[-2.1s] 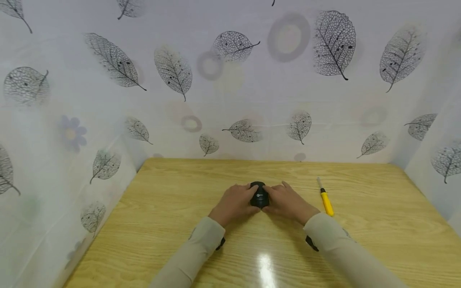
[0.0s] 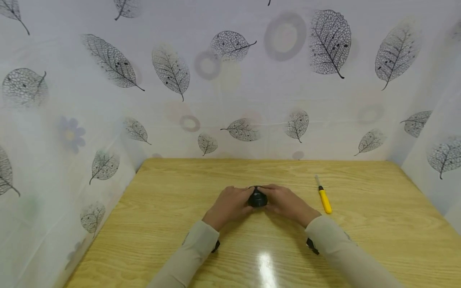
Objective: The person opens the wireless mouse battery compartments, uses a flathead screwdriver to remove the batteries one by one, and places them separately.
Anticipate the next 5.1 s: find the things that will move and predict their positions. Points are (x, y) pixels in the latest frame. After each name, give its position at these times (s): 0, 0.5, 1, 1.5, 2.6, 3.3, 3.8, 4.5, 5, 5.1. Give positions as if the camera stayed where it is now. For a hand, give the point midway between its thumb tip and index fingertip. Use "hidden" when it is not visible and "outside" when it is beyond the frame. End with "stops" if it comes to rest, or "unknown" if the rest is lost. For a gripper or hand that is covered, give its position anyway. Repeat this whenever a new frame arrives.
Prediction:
left hand: (255, 200) (255, 200) (253, 199) (255, 196) (256, 190) (258, 187) (257, 186) stops
right hand: (259, 198) (261, 198) (261, 197) (263, 195) (261, 190) stops

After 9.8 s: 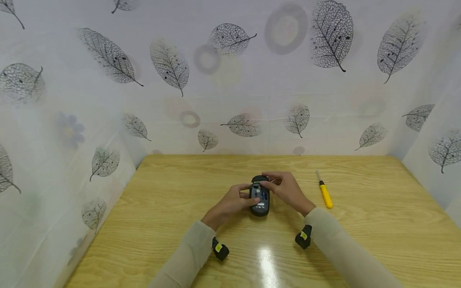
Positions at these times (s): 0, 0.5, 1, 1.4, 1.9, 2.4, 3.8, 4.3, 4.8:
black wireless mouse: (259, 199) (259, 201) (256, 200) (256, 199) (255, 199) (255, 198) (253, 195) (251, 195) (250, 196)
black battery cover: (261, 178) (267, 174) (272, 177) (274, 179) stops
right hand: (261, 179) (267, 172) (273, 176) (275, 180) (277, 179) (277, 178) (283, 175) (292, 175) (304, 179)

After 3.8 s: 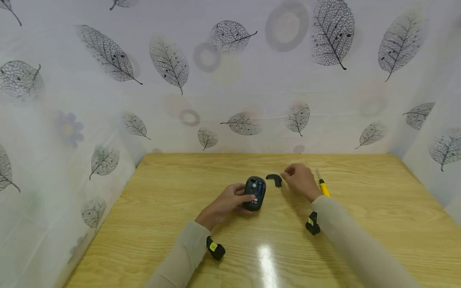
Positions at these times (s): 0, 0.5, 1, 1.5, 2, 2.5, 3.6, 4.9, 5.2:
yellow-handled screwdriver: (324, 188) (324, 188) (324, 188) (324, 188) (329, 193) (328, 191) (327, 187) (312, 181) (308, 180)
right hand: (283, 174) (293, 174) (304, 178) (317, 182) (324, 188) (324, 191) (327, 192) (314, 181) (310, 180)

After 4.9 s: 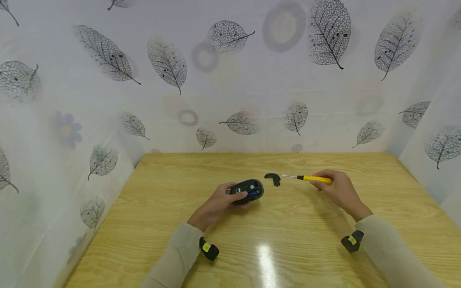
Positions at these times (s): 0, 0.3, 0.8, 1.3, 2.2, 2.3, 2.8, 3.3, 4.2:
yellow-handled screwdriver: (308, 178) (304, 177) (296, 177) (289, 177) (280, 181) (280, 181) (276, 184) (280, 180) (285, 185)
right hand: (312, 180) (308, 179) (299, 177) (290, 178) (280, 183) (279, 184) (274, 187) (278, 182) (288, 185)

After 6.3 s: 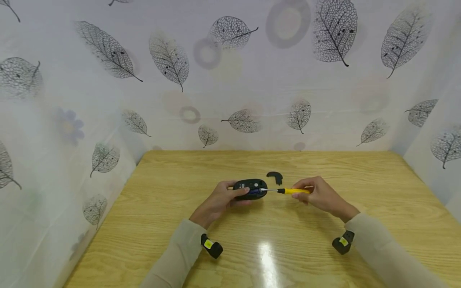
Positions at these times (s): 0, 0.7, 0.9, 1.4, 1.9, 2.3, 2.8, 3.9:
yellow-handled screwdriver: (289, 191) (287, 191) (287, 191) (287, 191) (286, 191) (290, 187) (294, 181) (309, 177)
right hand: (292, 195) (289, 193) (288, 194) (287, 196) (287, 195) (291, 190) (296, 185) (310, 183)

